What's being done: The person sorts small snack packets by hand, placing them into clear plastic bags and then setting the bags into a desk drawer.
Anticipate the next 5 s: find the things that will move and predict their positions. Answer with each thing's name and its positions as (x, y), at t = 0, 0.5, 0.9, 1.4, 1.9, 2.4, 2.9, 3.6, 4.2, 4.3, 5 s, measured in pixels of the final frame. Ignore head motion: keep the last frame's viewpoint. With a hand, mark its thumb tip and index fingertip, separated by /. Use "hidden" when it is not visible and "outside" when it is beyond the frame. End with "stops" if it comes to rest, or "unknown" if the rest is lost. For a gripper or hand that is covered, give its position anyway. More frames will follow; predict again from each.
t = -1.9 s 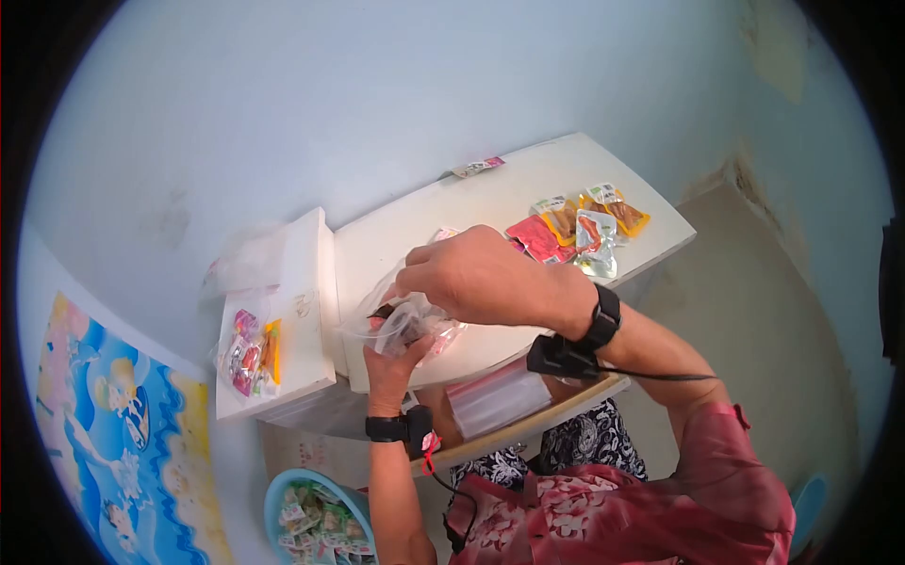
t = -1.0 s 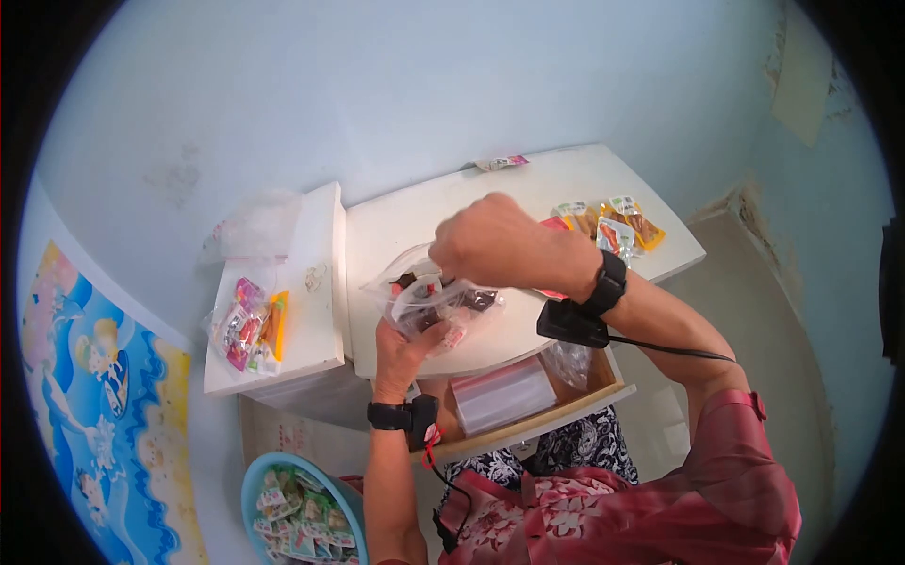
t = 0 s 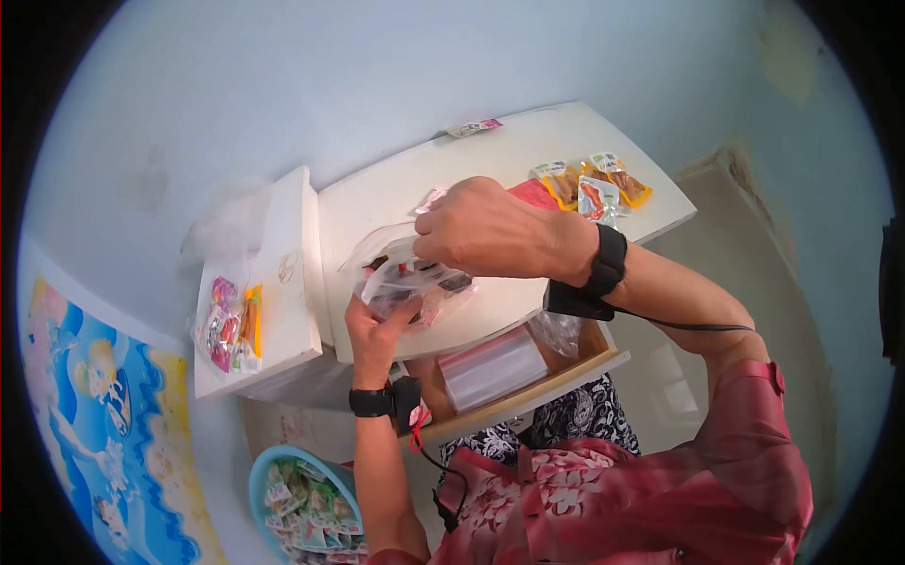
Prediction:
clear zip bag of dark snack packets: (410, 280) (414, 270) (426, 265) (426, 268) (427, 273) (436, 285) (436, 300) (422, 360) (430, 376) (428, 377) (311, 475)
left hand: (415, 299)/(396, 266) (390, 283)/(361, 238) (364, 267)/(365, 248) (359, 260)/(361, 244) (395, 274)/(390, 250) (383, 273)/(385, 273) (384, 314)/(396, 303) (404, 388)/(398, 373) (411, 413)/(417, 396) (409, 409)/(411, 393) (305, 506)/(308, 497)
right hand: (448, 252)/(447, 245) (453, 214)/(465, 210) (465, 182)/(465, 173) (456, 231)/(455, 219) (443, 231)/(431, 225) (458, 247)/(441, 243) (492, 277)/(471, 286) (492, 394)/(484, 386) (479, 440)/(468, 433) (476, 443)/(461, 436) (506, 422)/(494, 423)

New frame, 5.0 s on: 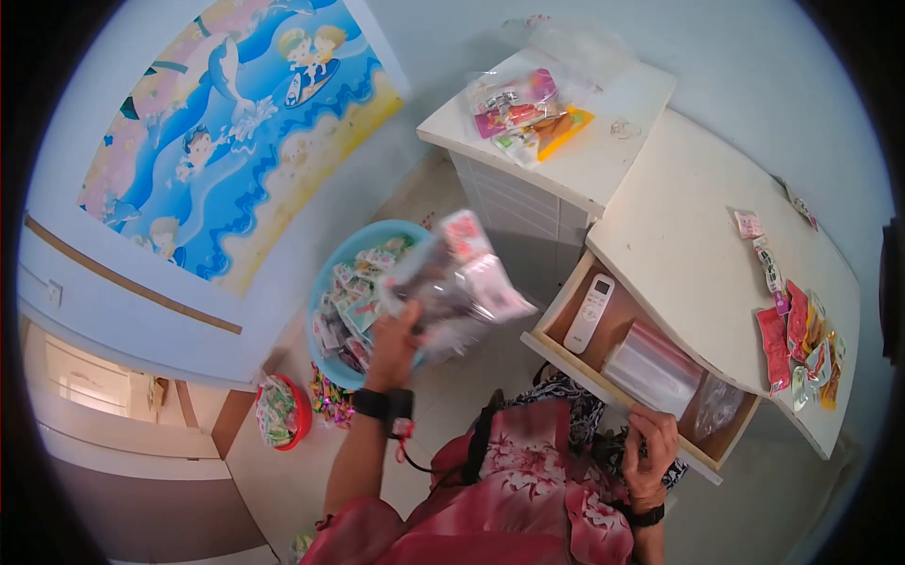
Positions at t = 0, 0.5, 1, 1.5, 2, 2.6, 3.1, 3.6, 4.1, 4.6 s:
clear zip bag of dark snack packets: (452, 285) (402, 290) (405, 286) stops
empty clear zip bag: hidden hidden hidden hidden (666, 373) (650, 366) (676, 374) (681, 388) stops
left hand: (416, 302)/(425, 297) (381, 292)/(371, 308) (384, 283)/(373, 295) (380, 268)/(368, 256) (570, 326)/(575, 306) (582, 338)/(589, 325) (605, 364)/(614, 341) (636, 400)/(676, 357) (652, 389)/(661, 359) (658, 393)/(659, 389)
right hand: (636, 428)/(635, 420) (633, 427)/(630, 417) (630, 424)/(630, 412) (630, 434)/(634, 416) (674, 408)/(681, 385) (669, 399)/(670, 395) (670, 413)/(677, 408) (670, 444)/(682, 430) (698, 429)/(708, 430) (692, 432)/(710, 422)

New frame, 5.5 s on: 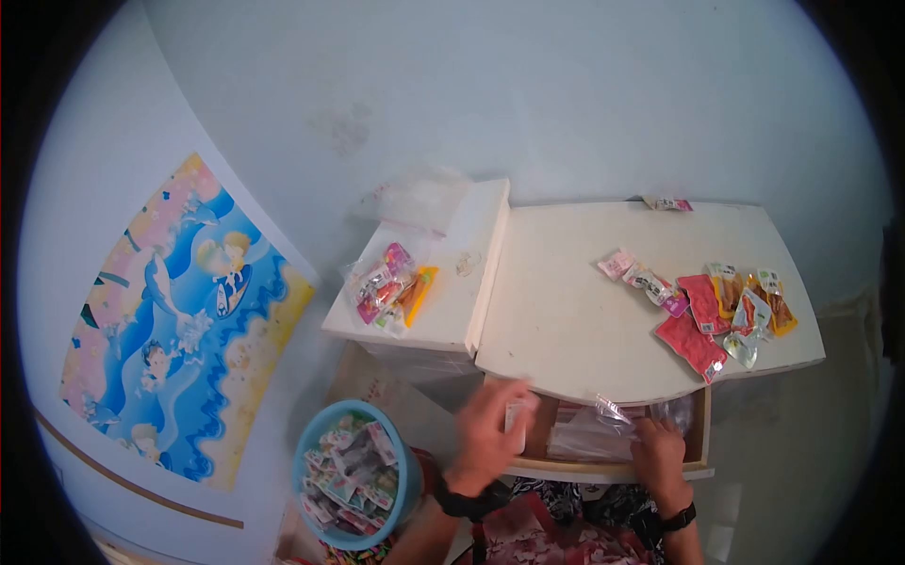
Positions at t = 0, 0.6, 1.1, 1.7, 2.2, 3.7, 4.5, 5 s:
empty clear zip bag: (601, 424) (616, 430) stops
clear zip bag of pink and purple snack packets: (382, 284) (398, 260) (355, 250) (389, 208) (549, 246) (595, 326) (608, 330) (605, 325)
purple and white snack packet with silver back: (655, 287) (655, 287) (655, 287) (655, 287) (655, 287) (651, 276) (684, 409) (651, 419)
left hand: (529, 403)/(525, 385) (403, 265)/(395, 256) (333, 226)/(330, 232) (338, 159)/(347, 166) (506, 183)/(517, 185) (604, 390)/(605, 373) (616, 386)/(617, 378) (607, 384)/(611, 374)
right hand: (631, 447)/(636, 421) (616, 456)/(637, 414) (619, 454)/(634, 422) (632, 450)/(645, 423) (643, 451)/(655, 436) (665, 294)/(666, 286) (705, 422)/(695, 418) (675, 427)/(667, 421)

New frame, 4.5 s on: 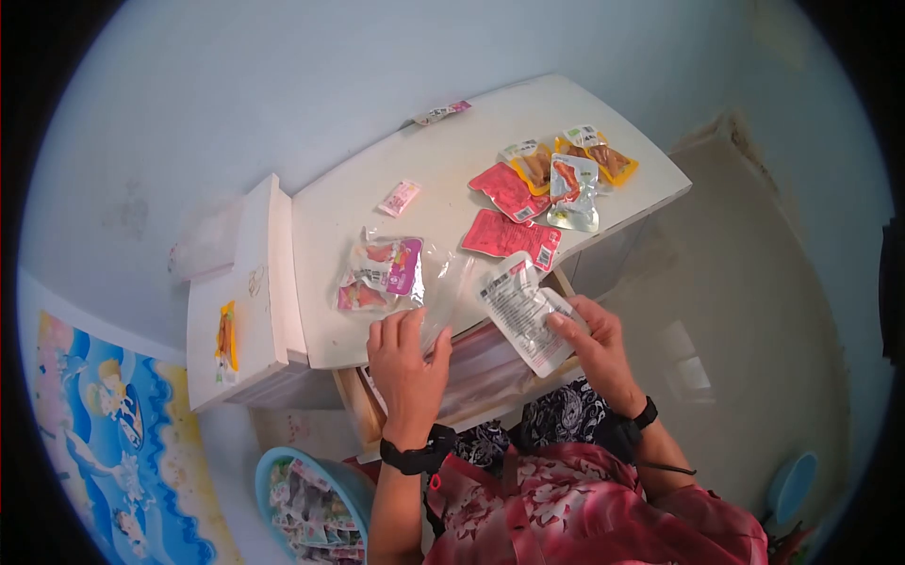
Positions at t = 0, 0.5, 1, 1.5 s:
clear zip bag of pink and purple snack packets: (393, 275) (388, 271) (357, 292) (349, 293)
purple and white snack packet with silver back: (526, 312) (494, 338) (386, 310) (362, 308)
left hand: (431, 326)/(426, 319) (419, 330)/(417, 319) (421, 340)/(417, 324) (409, 347)/(402, 336)
right hand: (555, 317)/(544, 316) (522, 337)/(513, 333) (421, 311)/(414, 310) (394, 318)/(388, 291)

